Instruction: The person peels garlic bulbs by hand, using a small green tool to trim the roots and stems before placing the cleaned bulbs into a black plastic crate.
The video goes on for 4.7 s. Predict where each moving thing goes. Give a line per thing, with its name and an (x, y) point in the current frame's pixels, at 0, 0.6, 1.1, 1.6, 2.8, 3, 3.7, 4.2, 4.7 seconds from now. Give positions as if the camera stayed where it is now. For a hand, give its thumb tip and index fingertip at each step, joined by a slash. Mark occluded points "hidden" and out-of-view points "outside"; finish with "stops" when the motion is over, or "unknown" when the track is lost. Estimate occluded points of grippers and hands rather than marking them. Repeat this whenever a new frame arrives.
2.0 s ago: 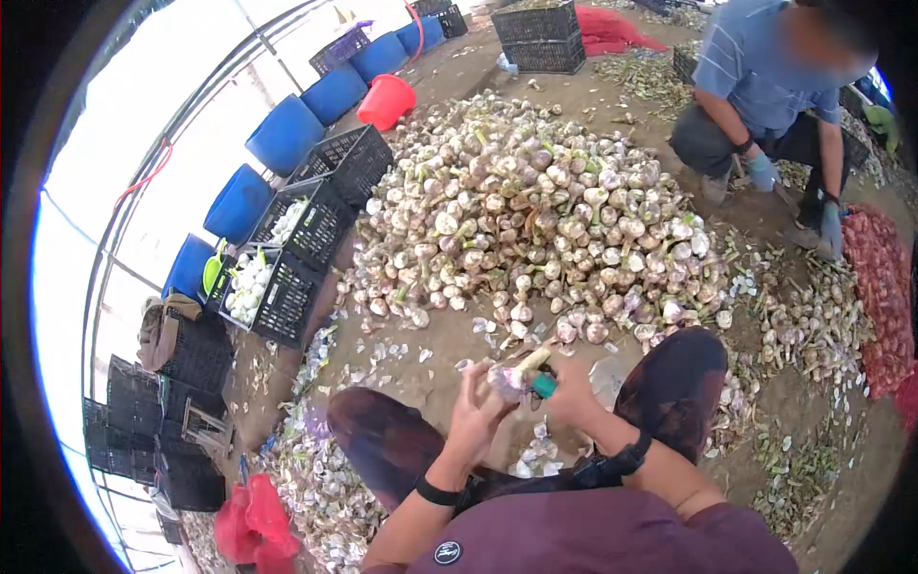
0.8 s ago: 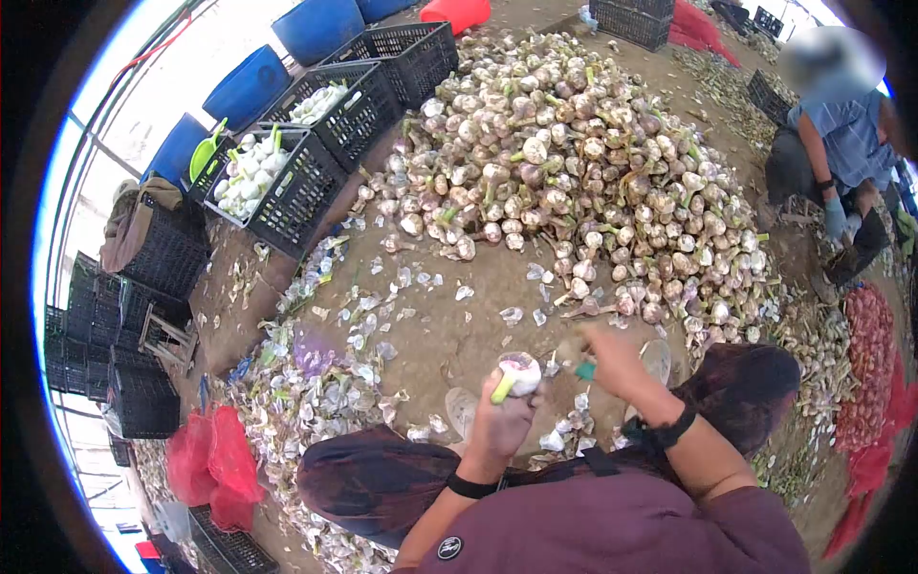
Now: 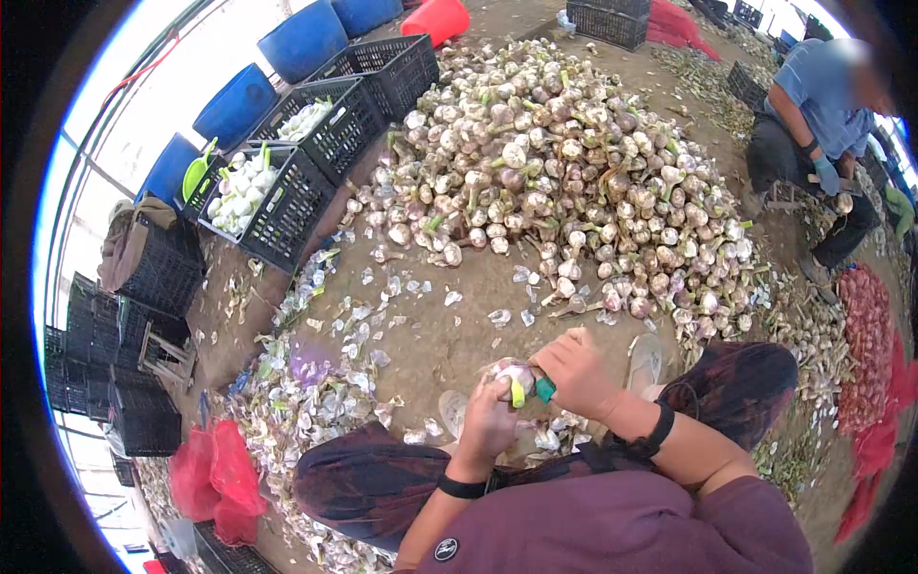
small green trimming tool: (544, 387) (563, 388) (552, 398) (579, 357) (557, 374) (538, 390) (317, 179) (540, 360) (533, 358)
garlic bulb: (512, 382) (521, 381) (516, 384) (530, 390) (508, 373) (520, 377) (252, 186) hidden hidden
left hand: (510, 386)/(519, 367) (504, 373)/(522, 364) (518, 378)/(518, 368) (521, 385)/(541, 381) (520, 393)/(495, 357) (526, 387)/(502, 355) (472, 371)/(447, 367) (474, 376)/(453, 362) (506, 361)/(487, 355)
right hand: (543, 374)/(539, 364) (551, 374)/(551, 365) (555, 379)/(550, 372) (585, 356)/(578, 347) (543, 382)/(536, 345) (516, 391)/(511, 359) (302, 188)/(297, 192) (540, 356)/(534, 347) (523, 361)/(517, 343)

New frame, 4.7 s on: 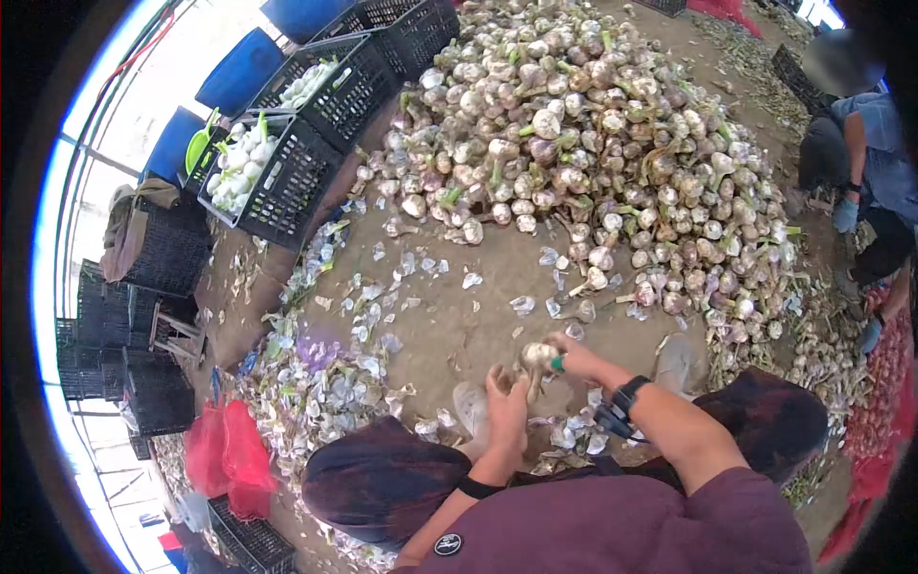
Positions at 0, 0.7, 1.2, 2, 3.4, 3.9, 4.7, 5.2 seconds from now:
small green trimming tool: (556, 362) (583, 388) (578, 394) (588, 412) (590, 394) (609, 385) (590, 418) (568, 403)
garlic bulb: (536, 357) (546, 385) (537, 394) (545, 406) (558, 420) (554, 416) (528, 403) (544, 414)
left hand: (527, 377)/(507, 364) (559, 407)/(530, 365) (562, 423)/(519, 371) (516, 396)/(544, 377) (542, 414)/(560, 396) (526, 411)/(543, 387) (547, 430)/(518, 382) (554, 444)/(536, 393)
right hand: (545, 365)/(541, 343) (562, 383)/(561, 382) (561, 382)/(560, 376) (573, 399)/(568, 375) (594, 377)/(590, 369) (593, 387)/(593, 371) (587, 407)/(575, 390) (579, 388)/(578, 379)

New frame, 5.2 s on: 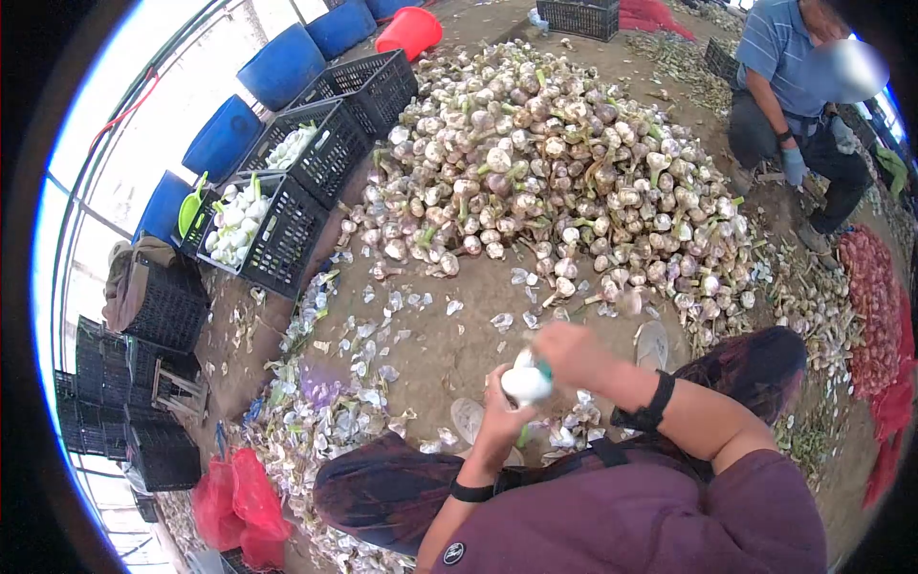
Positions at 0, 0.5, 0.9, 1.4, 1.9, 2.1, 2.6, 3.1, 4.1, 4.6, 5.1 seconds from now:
small green trimming tool: (544, 370) (561, 383) (500, 341) (433, 367) (477, 366) (496, 365) (547, 362) (522, 371) (566, 323) (521, 381) (519, 382)
garlic bulb: (525, 383) (504, 377) (492, 359) hidden hidden hidden hidden hidden hidden hidden hidden
garlic bulb: hidden hidden hidden hidden hidden (646, 294) (506, 353) (485, 375) (501, 377) (480, 380) (488, 385)
left hand: (538, 407)/(516, 368) (518, 398)/(486, 361) (462, 391)/(419, 380) (459, 394)/(425, 388) (515, 372)/(492, 357) (522, 364)/(499, 349) (518, 368)/(490, 340) (502, 392)/(469, 359) (478, 387)/(495, 364) (477, 383)/(480, 364) (487, 389)/(492, 367)
right hand: (550, 355)/(548, 348) (540, 383)/(528, 344) (473, 345)/(468, 348) (435, 370)/(426, 360) (653, 316)/(651, 295) (635, 321)/(634, 301) (524, 356)/(519, 335) (500, 366)/(504, 357) (555, 315)/(551, 305) (511, 379)/(505, 363) (520, 366)/(512, 357)

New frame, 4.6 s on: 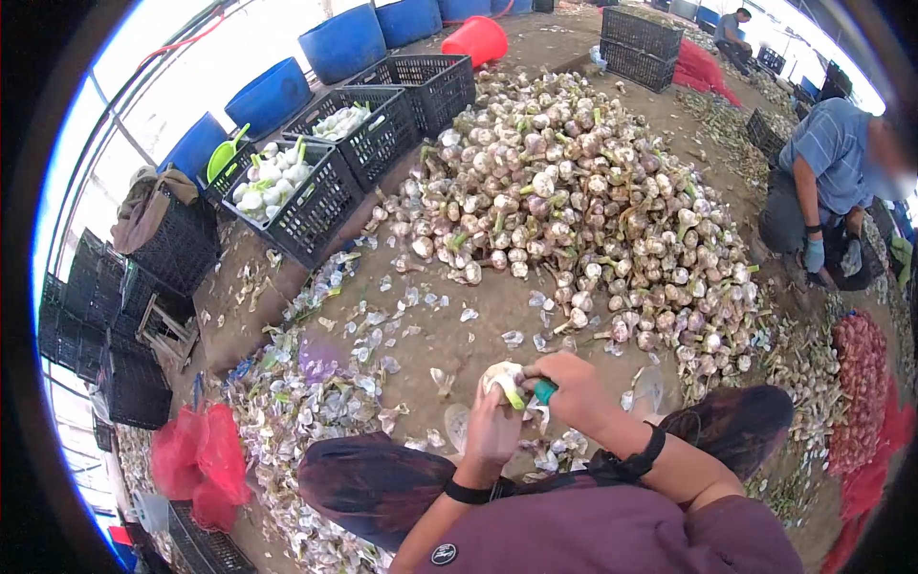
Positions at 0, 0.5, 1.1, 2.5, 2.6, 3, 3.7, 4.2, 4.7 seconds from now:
small green trimming tool: (544, 390) (541, 391) (584, 393) hidden hidden hidden (555, 378) (563, 379) (556, 382)
garlic bulb: (503, 383) (510, 390) (525, 391) hidden hidden hidden hidden hidden hidden
garlic bulb: (620, 330) (620, 330) (620, 330) (620, 330) (620, 330) (616, 332) (527, 380) (528, 391) (523, 386)
left hand: (499, 386)/(504, 368) (506, 393)/(514, 374) (527, 409)/(512, 372) (490, 384)/(471, 371) (498, 383)/(480, 370) (539, 381)/(530, 369) (541, 394)/(515, 363) (519, 396)/(516, 373) (537, 402)/(509, 370)
right hand: (535, 387)/(532, 371) (544, 376)/(539, 367) (583, 385)/(582, 377) (566, 421)/(558, 417) (580, 398)/(576, 393) (610, 339)/(608, 325) (537, 372)/(542, 363) (545, 372)/(541, 358) (536, 376)/(543, 367)

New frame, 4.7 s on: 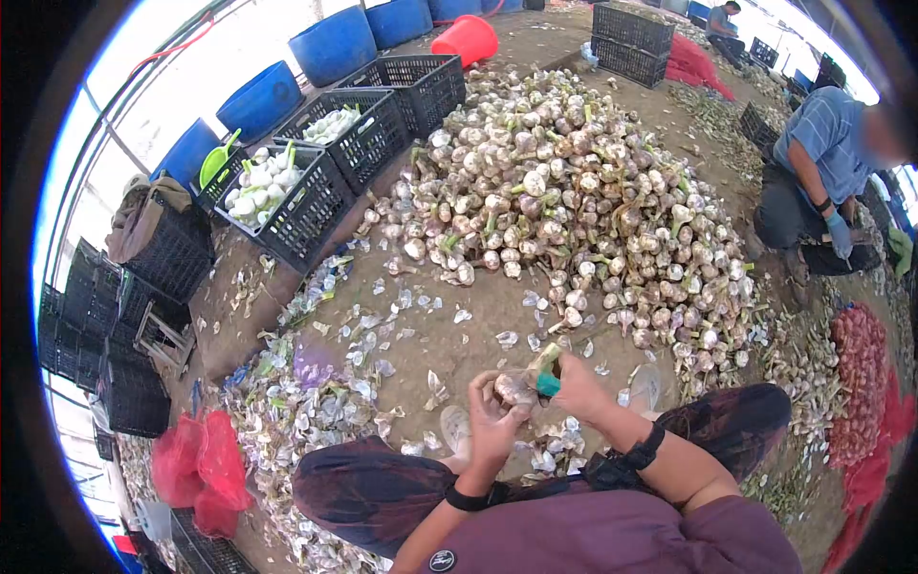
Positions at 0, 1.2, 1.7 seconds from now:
small green trimming tool: (548, 385) (582, 384) (567, 400)
garlic bulb: (515, 389) (534, 417) (507, 398)
left hand: (529, 405)/(500, 373) (517, 411)/(537, 390) (487, 394)/(512, 385)
right hand: (528, 379)/(535, 369) (558, 388)/(553, 383) (558, 389)/(557, 373)

